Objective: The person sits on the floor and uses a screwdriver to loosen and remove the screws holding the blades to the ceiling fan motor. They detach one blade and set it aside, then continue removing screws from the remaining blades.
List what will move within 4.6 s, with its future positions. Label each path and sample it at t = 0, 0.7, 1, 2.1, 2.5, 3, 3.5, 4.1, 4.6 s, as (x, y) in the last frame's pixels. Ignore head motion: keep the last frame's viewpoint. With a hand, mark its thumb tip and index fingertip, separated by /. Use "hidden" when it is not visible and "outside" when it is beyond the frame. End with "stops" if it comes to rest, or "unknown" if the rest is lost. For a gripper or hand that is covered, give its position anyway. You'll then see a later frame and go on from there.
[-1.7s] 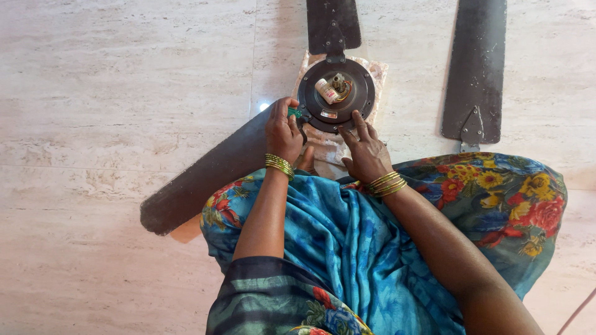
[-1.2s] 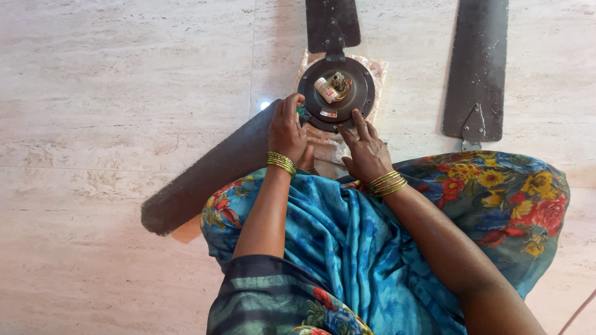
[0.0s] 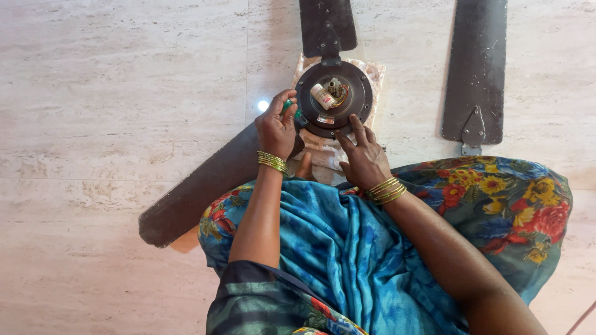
left hand: (295, 102)/(293, 90) (305, 107)/(303, 89) (292, 104)/(278, 90) (296, 103)/(289, 84) (298, 109)/(300, 85) (303, 110)/(292, 96) (295, 104)/(294, 83) stops

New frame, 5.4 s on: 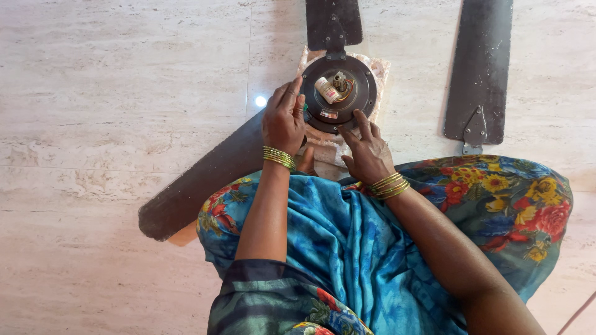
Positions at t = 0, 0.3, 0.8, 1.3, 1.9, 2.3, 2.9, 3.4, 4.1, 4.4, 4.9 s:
green-handled screwdriver: (304, 107) (300, 103) (292, 102) (299, 104) (302, 103) (302, 105) (303, 109) (305, 111) (307, 109) (303, 107) (294, 104)
left hand: (302, 95)/(300, 75) (300, 98)/(298, 82) (296, 96)/(284, 87) (305, 98)/(296, 89) (302, 100)/(302, 88) (296, 102)/(303, 90) (299, 105)/(306, 94) (301, 107)/(308, 94) (304, 102)/(307, 80) (307, 100)/(302, 86) (300, 103)/(306, 85)

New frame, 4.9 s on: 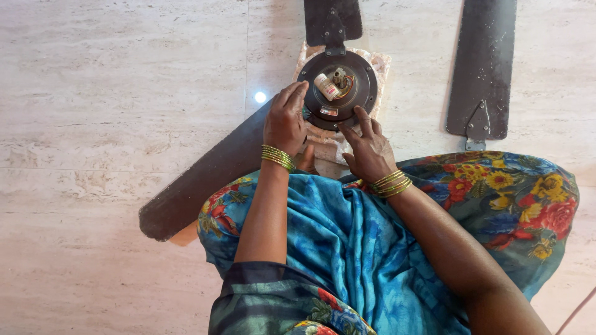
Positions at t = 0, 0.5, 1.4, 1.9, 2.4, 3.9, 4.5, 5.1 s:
left hand: (301, 100)/(306, 81) (293, 96)/(277, 78) (312, 98)/(296, 86) (312, 97)/(298, 73) stops

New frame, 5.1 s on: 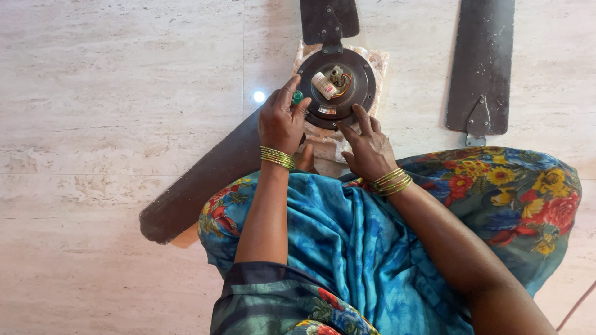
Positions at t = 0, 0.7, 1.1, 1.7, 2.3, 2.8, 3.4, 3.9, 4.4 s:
green-handled screwdriver: (297, 98) (295, 97) hidden hidden (257, 95) (267, 145) (267, 143) stops
left hand: (309, 97)/(297, 74) (307, 95)/(291, 67) (305, 93)/(298, 69) (308, 98)/(293, 76) (257, 84)/(257, 68) (307, 116)/(303, 112) (302, 113)/(301, 112) (311, 116)/(301, 111) (308, 113)/(301, 111)

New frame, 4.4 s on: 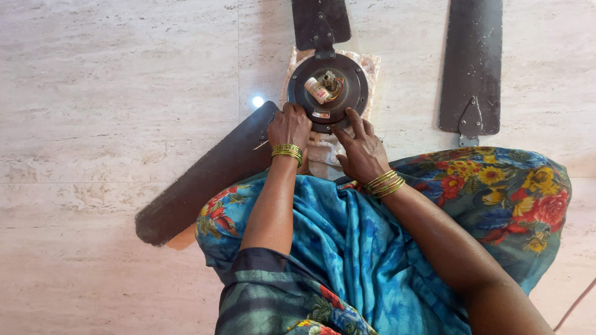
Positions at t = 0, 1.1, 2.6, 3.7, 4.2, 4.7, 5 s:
green-handled screwdriver: (264, 143) (267, 146) (269, 147) (319, 134) (294, 115) (263, 105) (260, 99)
left hand: (304, 116)/(296, 114) (303, 116)/(296, 111) (305, 117)/(296, 113) (334, 135)/(331, 132) (306, 115)/(304, 105) (270, 96)/(261, 91) (264, 87)/(257, 88)
right hand: (342, 159)/(333, 126) (340, 148)/(339, 127) (342, 149)/(338, 129) (337, 138)/(336, 128) (388, 118)/(383, 117) (377, 138)/(376, 135) (374, 139)/(373, 133)

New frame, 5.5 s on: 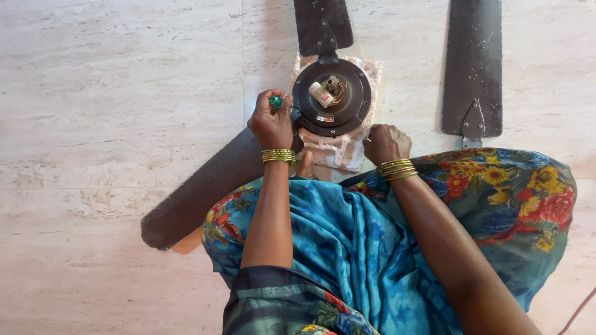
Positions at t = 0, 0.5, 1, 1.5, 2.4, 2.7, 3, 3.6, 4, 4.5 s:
green-handled screwdriver: (277, 103) (280, 102) (294, 98) (281, 105) (340, 145) (349, 139) (352, 138) (350, 138) (356, 138) (330, 103)
small metal screw: (369, 140) (369, 141) (369, 140) hidden hidden (397, 157) (397, 157) (397, 157) hidden hidden
left hand: (290, 95)/(281, 93) (295, 95)/(281, 91) (306, 97)/(288, 70) (290, 97)/(278, 90) (324, 170)/(305, 112) (301, 179)/(285, 118) (299, 180)/(292, 119) (296, 177)/(295, 115) (298, 171)/(297, 118) (308, 150)/(293, 108)
right hand: (364, 142)/(372, 140) (365, 141)/(374, 141) (365, 142)/(372, 140) (366, 140)/(373, 136) (335, 154)/(342, 145) (342, 148)/(350, 140) (344, 146)/(352, 133) (342, 146)/(351, 134) (350, 143)/(363, 112) (327, 105)/(330, 87)

